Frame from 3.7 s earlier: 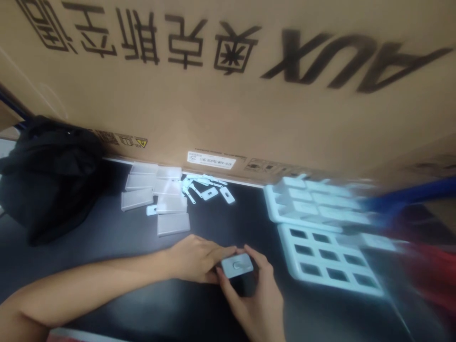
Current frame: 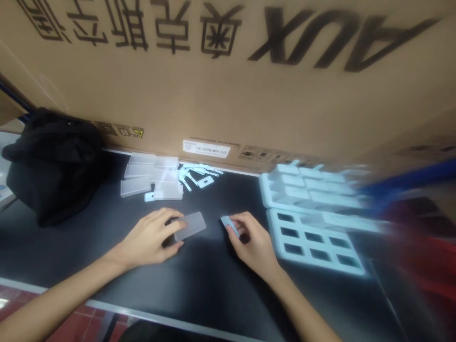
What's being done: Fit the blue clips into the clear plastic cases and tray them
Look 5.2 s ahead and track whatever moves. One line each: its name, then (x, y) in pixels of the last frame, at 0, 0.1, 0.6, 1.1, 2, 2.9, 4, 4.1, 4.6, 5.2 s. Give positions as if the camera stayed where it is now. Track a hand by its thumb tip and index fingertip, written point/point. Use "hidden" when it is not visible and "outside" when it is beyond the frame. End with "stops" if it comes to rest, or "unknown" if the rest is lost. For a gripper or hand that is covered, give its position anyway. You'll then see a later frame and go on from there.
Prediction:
clear plastic case: (190, 226) (192, 232) (220, 226) (221, 226) (210, 241) (220, 221) (217, 205) (218, 204) (303, 217) (302, 219)
blue slotted lid: (229, 226) (229, 227) (236, 222) (233, 225) (219, 241) (228, 219) (221, 200) (222, 199) (311, 212) (307, 213)
blue clip stick: hidden hidden hidden hidden hidden (218, 180) (225, 193) (225, 195) hidden hidden
blue slotted lid: (204, 182) (204, 182) (204, 182) (204, 182) (204, 182) (204, 182) (204, 182) (204, 182) (204, 182) (213, 193)
left hand: (179, 241)/(184, 228) (188, 244)/(192, 223) (228, 250)/(225, 214) (229, 254)/(233, 205) (220, 256)/(227, 234) (222, 234)/(230, 218) (213, 214)/(217, 192) (215, 216)/(216, 192) (217, 220)/(223, 208) (214, 217)/(218, 212)
right hand: (230, 226)/(228, 221) (229, 226)/(231, 218) (235, 226)/(235, 232) (233, 227)/(232, 244) (215, 183)/(209, 179) (221, 185)/(217, 182) (224, 201)/(220, 192) (220, 206)/(221, 190) (282, 212)/(309, 191) (293, 219)/(313, 195)

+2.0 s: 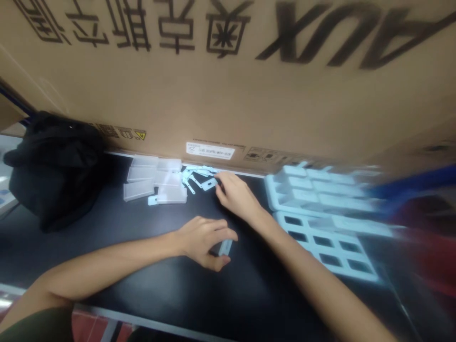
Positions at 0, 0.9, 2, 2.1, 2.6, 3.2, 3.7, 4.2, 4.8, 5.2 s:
clear plastic case: (216, 246) (226, 226) (223, 210) (224, 209) (315, 224) (312, 224) (308, 221) stops
blue slotted lid: (226, 247) (235, 224) (227, 204) (229, 204) (323, 219) (318, 219) stops
blue clip stick: hidden (222, 183) (231, 197) (231, 199) hidden hidden hidden hidden hidden hidden
clear plastic case: (172, 194) (172, 194) (172, 194) (172, 194) (172, 194) (172, 194) (172, 194) (172, 194) (175, 194) (186, 199)
blue slotted lid: (209, 184) (209, 184) (209, 184) (209, 184) (209, 184) (219, 197) (219, 199) (228, 224) (227, 233) (226, 235)
left hand: (227, 262)/(233, 239) (228, 239)/(237, 223) (218, 219)/(222, 195) (220, 220)/(221, 196) (223, 224)/(229, 212) (219, 222)/(223, 215) (219, 222)/(222, 216) (223, 236)/(228, 237) (172, 202)/(173, 190) (177, 206)/(183, 192)
right hand: (219, 186)/(213, 182) (225, 187)/(221, 184) (230, 206)/(226, 196) (227, 211)/(227, 194) (291, 217)/(320, 196) (302, 223)/(323, 199) (303, 222)/(313, 200) (258, 207)/(256, 191) (233, 238)/(223, 226) (238, 237)/(233, 237)

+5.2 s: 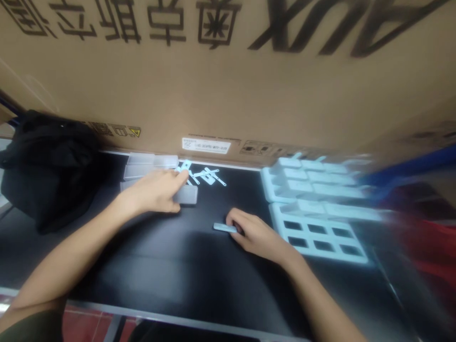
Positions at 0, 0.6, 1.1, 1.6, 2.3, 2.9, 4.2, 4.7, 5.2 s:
clear plastic case: (184, 195) (222, 208) (245, 211) (235, 217) (231, 219) (229, 218) (220, 219) stops
blue slotted lid: (224, 228) (227, 224) (225, 224) (226, 223) (222, 221) (218, 219) (225, 215) stops
blue clip stick: hidden hidden hidden hidden hidden hidden (226, 196) (249, 192) (251, 212)
left hand: (175, 202)/(181, 188) (222, 219)/(217, 207) (220, 234)/(223, 209) (217, 228)/(223, 210) (218, 227)/(222, 213) (220, 226)/(223, 214) (221, 226)/(223, 215) (222, 226)/(231, 211) (221, 226)/(228, 201)
right hand: (236, 229)/(231, 230) (238, 211)/(236, 209) (250, 215)/(245, 203) (240, 222)/(232, 210) (235, 224)/(225, 209) (229, 224)/(226, 215) (239, 203)/(236, 204) (245, 199)/(248, 206) (245, 215)/(240, 220)

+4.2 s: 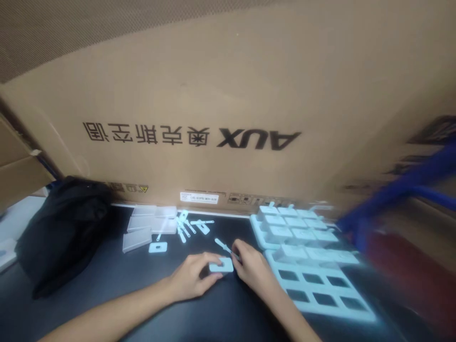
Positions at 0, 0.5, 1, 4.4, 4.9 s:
clear plastic case: (218, 271) (218, 270) (218, 271) hidden (353, 280)
blue slotted lid: (222, 265) (222, 264) (221, 264) hidden (358, 278)
blue clip stick: (223, 246) (240, 240) (241, 258) hidden (368, 275)
clear plastic case: hidden hidden hidden (170, 224) (186, 234)
left hand: (220, 279)/(220, 266) (220, 279)/(226, 261) (220, 279)/(222, 250) (173, 222)/(167, 220) (180, 241)/(184, 233)
right hand: (236, 254)/(233, 255) (238, 248)/(241, 255) (237, 263)/(233, 268) unknown

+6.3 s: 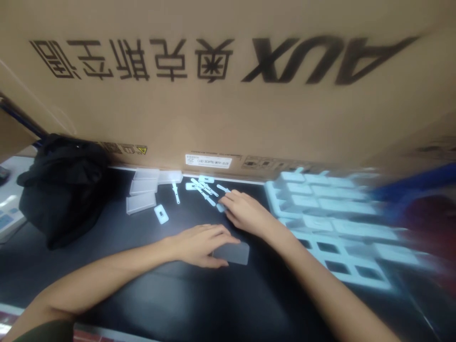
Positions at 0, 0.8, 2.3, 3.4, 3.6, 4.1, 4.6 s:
clear plastic case: (232, 253) (252, 228) (238, 237) (231, 235) (241, 234) (215, 242) (225, 245)
blue slotted lid: (222, 205) (224, 226) (223, 237) (222, 235) (221, 230) (220, 237) (230, 240)
blue clip stick: (224, 189) (224, 189) (224, 189) (224, 189) (224, 189) (224, 189) (227, 212)
left hand: (226, 267)/(239, 244) (228, 245)/(227, 221) (222, 244)/(225, 231) (225, 245)/(222, 235) (224, 240)/(223, 227) (227, 251)/(227, 238) (224, 253)/(236, 240)
right hand: (229, 209)/(223, 209) (254, 235)/(253, 219) (247, 243)/(230, 222) unknown

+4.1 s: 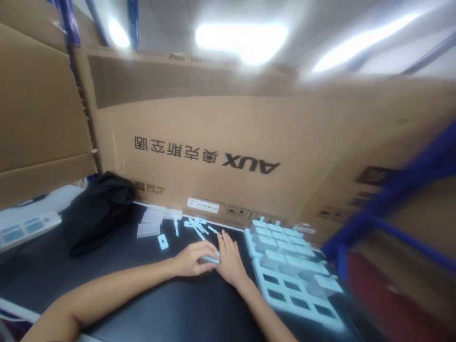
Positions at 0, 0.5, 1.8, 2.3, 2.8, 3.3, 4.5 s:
clear plastic case: (208, 261) (215, 270) (217, 272) (222, 269) (296, 269) hidden (309, 286)
blue slotted lid: (212, 257) (219, 266) (220, 268) (224, 264) (300, 265) hidden (311, 281)
blue clip stick: (213, 230) (218, 247) (223, 260) (227, 254) (298, 256) hidden hidden
left hand: (216, 268)/(217, 260) (214, 277)/(223, 266) (210, 284)/(220, 266) (213, 278)/(225, 261) (216, 277)/(222, 274) (215, 276)/(219, 278) (256, 274)/(264, 264)
right hand: (219, 257)/(217, 236) (227, 255)/(220, 249) (217, 267)/(219, 251) (219, 265)/(223, 247) (268, 264)/(284, 249) unknown

